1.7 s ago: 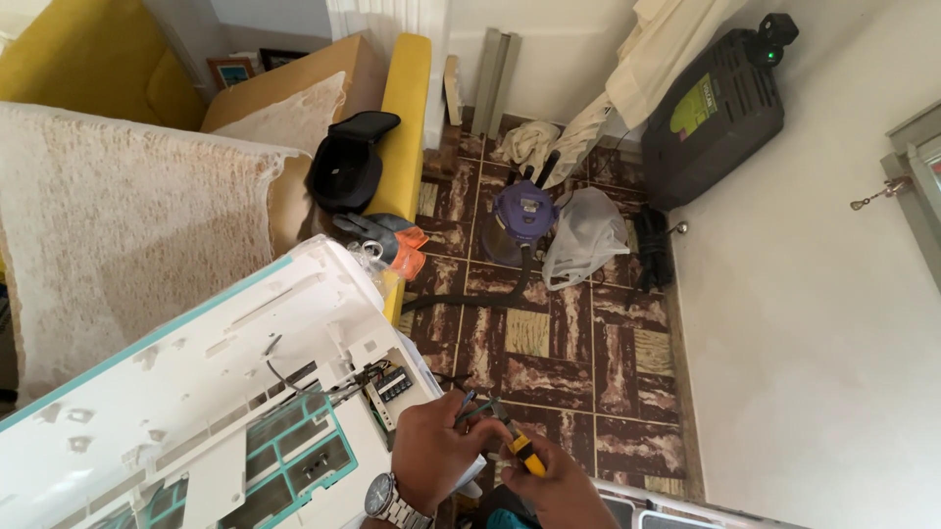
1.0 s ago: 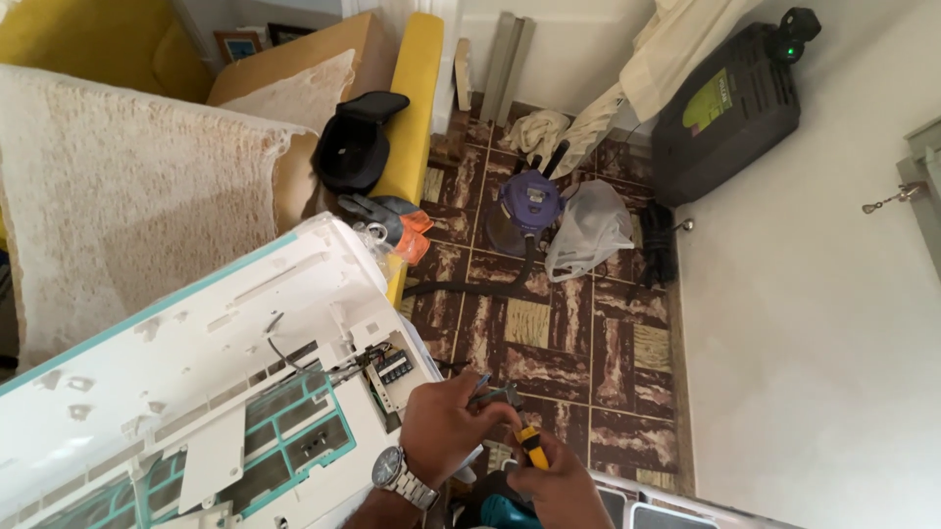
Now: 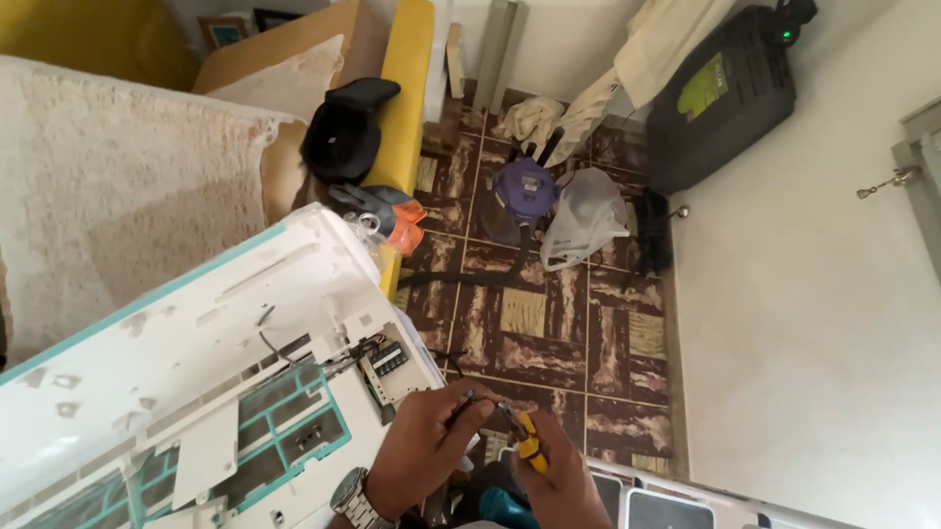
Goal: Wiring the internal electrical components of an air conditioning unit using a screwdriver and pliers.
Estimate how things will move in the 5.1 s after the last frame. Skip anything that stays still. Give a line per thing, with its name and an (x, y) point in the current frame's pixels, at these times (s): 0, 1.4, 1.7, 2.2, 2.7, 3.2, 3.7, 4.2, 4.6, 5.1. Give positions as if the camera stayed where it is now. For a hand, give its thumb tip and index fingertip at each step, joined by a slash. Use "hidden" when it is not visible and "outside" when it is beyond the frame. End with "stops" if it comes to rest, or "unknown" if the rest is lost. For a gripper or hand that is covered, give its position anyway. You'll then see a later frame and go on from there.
yellow-handled pliers: (525, 435) (488, 401) (513, 438) (568, 412) (550, 417) (530, 422) (529, 423) (527, 420) (525, 421) (523, 433)
black multi-core electrical cable: (462, 404) (438, 415) (463, 420) (460, 377) (485, 391) (478, 417) (481, 417) (477, 411) (478, 407) (460, 414)
left hand: (491, 403)/(496, 409) (463, 418)/(465, 443) (509, 451)/(477, 436) (511, 410)/(460, 423) (487, 386)/(501, 418) (480, 402)/(485, 414) (485, 406)/(482, 431) (486, 406)/(500, 436) (488, 407)/(498, 441) (495, 427)/(489, 408)
right hand: (513, 448)/(508, 418) (485, 389)/(476, 375) (517, 454)/(504, 437) (531, 472)/(522, 432) (544, 436)/(545, 394) (548, 447)/(517, 385) (560, 453)/(521, 382) (550, 450)/(518, 381) (549, 456)/(518, 381) (512, 442)/(522, 425)

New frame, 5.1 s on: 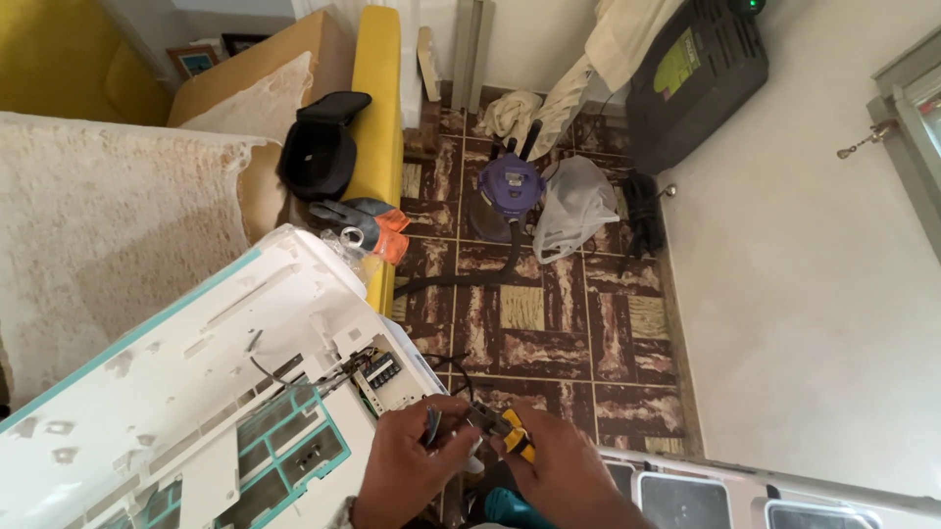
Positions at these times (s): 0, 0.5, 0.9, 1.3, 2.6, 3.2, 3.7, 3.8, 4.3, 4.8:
yellow-handled pliers: (507, 432) (492, 427) (468, 398) (498, 430) (501, 421) (508, 458) (505, 427) (508, 422) (527, 401) (510, 419)
black multi-core electrical cable: (440, 420) (445, 423) (433, 417) (438, 427) (444, 413) (460, 430) (431, 408) (437, 411) (460, 408) (462, 422)
left hand: (475, 430)/(470, 411) (467, 427)/(448, 451) (457, 425)/(463, 450) (469, 426)/(465, 436) (478, 419)/(468, 446) (498, 439)/(450, 448) (481, 413)/(453, 415) (469, 417)/(478, 401) (452, 398)/(477, 384) (463, 410)/(480, 424)
right hand: (496, 442)/(507, 424) (491, 424)/(486, 424) (441, 376)/(455, 377) (507, 454)/(500, 440) (511, 424)/(498, 419) (501, 482)/(495, 476) (509, 459)/(496, 440) (508, 451)/(496, 431) (513, 418)/(512, 397) (521, 439)/(496, 371)

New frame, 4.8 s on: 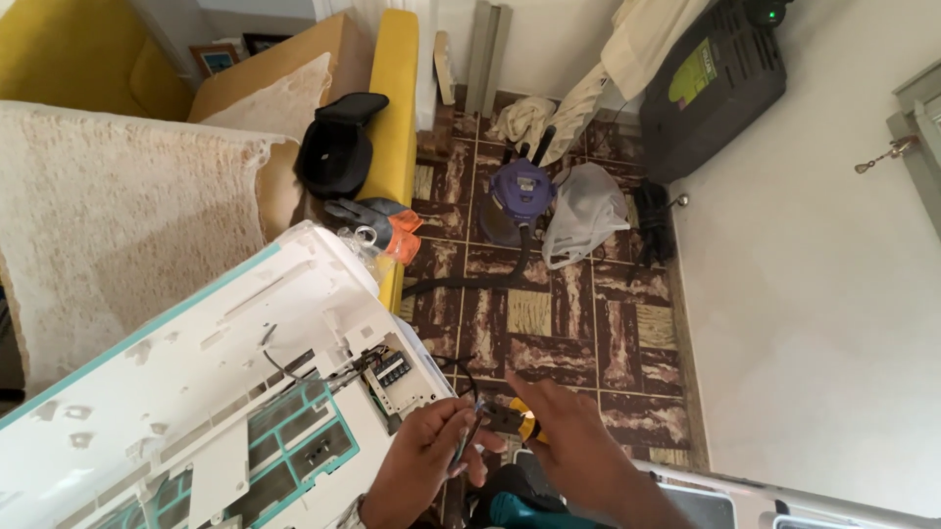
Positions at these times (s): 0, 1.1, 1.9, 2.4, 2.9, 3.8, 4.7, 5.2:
yellow-handled pliers: (519, 422) (515, 432) (487, 410) (496, 431) (511, 453) (502, 427) (502, 417) (536, 399)
black multi-core electrical cable: (472, 422) (476, 415) (468, 439) (470, 421) (481, 420) (474, 426) (444, 390) (461, 378)
left hand: (474, 410)/(490, 425) (480, 416)/(497, 444) (481, 432)/(472, 463) (472, 432)/(472, 439) (480, 431)/(475, 435) (468, 410)/(473, 459) (492, 415)/(448, 415) (476, 378)/(479, 391)
right hand: (530, 442)/(506, 374) (525, 457)/(504, 411) (463, 404)/(460, 392) (494, 452)/(485, 413) (505, 479)/(507, 450) (508, 440)/(493, 426) (491, 440)/(495, 430) (513, 408)/(509, 406)

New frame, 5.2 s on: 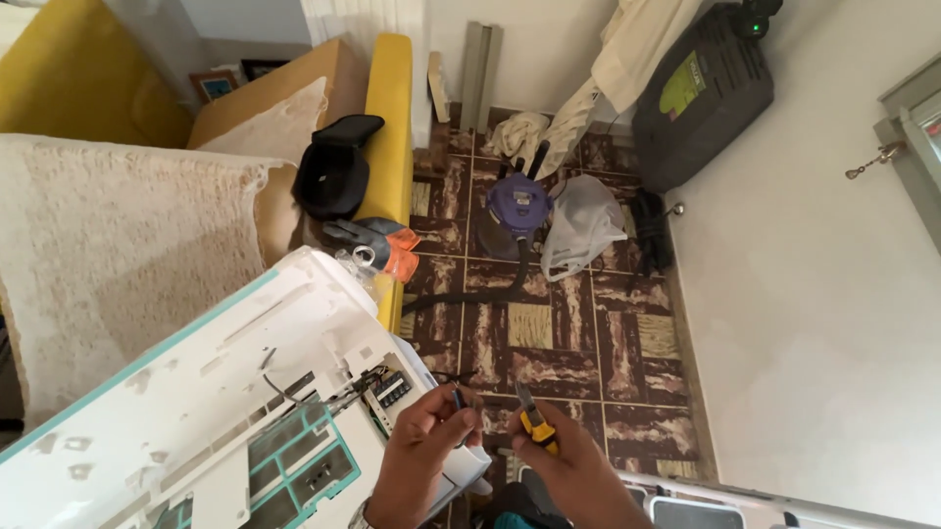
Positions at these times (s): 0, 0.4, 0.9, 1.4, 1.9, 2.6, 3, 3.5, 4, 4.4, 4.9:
yellow-handled pliers: (535, 420) (527, 426) (513, 435) (505, 441) (507, 443) (500, 446) (486, 421) (509, 455) (514, 470) (510, 455) (511, 456)
black multi-core electrical cable: (459, 403) (464, 423) (462, 430) (458, 435) (460, 435) (460, 432) (458, 437) (455, 432) (458, 434) (464, 438) (462, 443)
left hand: (474, 403)/(477, 415) (477, 414)/(487, 444) (474, 422)/(473, 452) (474, 429)/(475, 454) (477, 431)/(476, 460) (476, 438)/(448, 470) (478, 439)/(467, 464) (476, 441)/(444, 463) (478, 435)/(453, 456) (486, 443)/(480, 473) (501, 483)/(456, 473)
right hand: (512, 431)/(509, 428) (519, 443)/(513, 404) (511, 457)/(499, 392) (503, 461)/(493, 399) (504, 466)/(494, 398) (491, 450)/(472, 421) (462, 423)/(457, 405) (511, 478)/(500, 460) (517, 497)/(499, 479) (516, 470)/(498, 451) (518, 476)/(497, 468)

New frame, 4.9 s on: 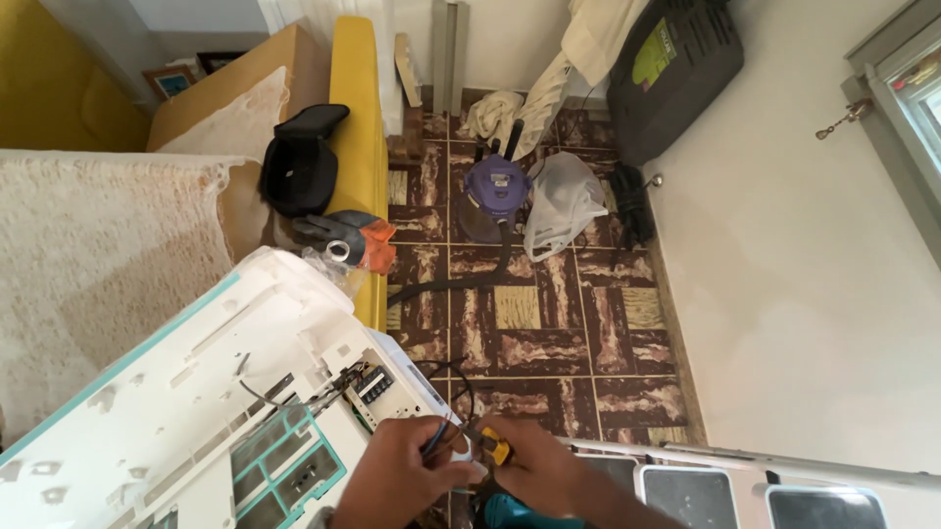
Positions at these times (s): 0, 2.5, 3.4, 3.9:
black multi-core electrical cable: (440, 435) (369, 411) (356, 434) (328, 450)
left hand: (482, 471)/(434, 466) (386, 424)/(391, 394) (270, 486)/(267, 483) (262, 483)/(278, 484)
right hand: (499, 463)/(477, 456) (555, 442)/(536, 418) (339, 444)/(348, 448) (323, 464)/(330, 464)

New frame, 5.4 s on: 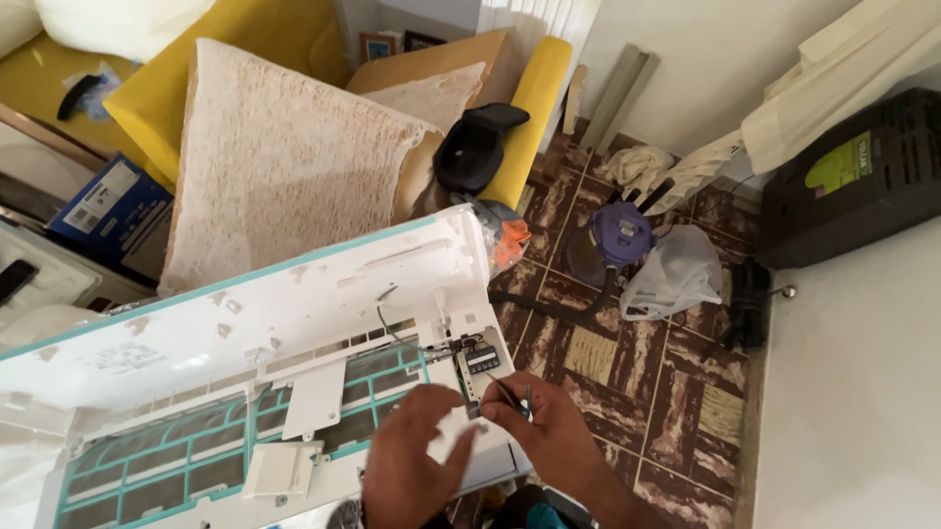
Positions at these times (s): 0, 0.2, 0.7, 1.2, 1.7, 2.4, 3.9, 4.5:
left hand: (474, 425)/(468, 403) (474, 415)/(465, 416) (454, 389)/(460, 418) (452, 372)/(462, 367) (476, 406)/(480, 441) (472, 406)/(474, 427) (472, 385)/(477, 401) (451, 352)/(469, 359)
right hand: (481, 402)/(490, 417) (483, 401)/(489, 412) (492, 402)/(492, 399) (493, 414)/(492, 411) (491, 406)/(494, 409) (493, 403)/(493, 406) (499, 395)/(495, 379) (499, 397)/(507, 420)

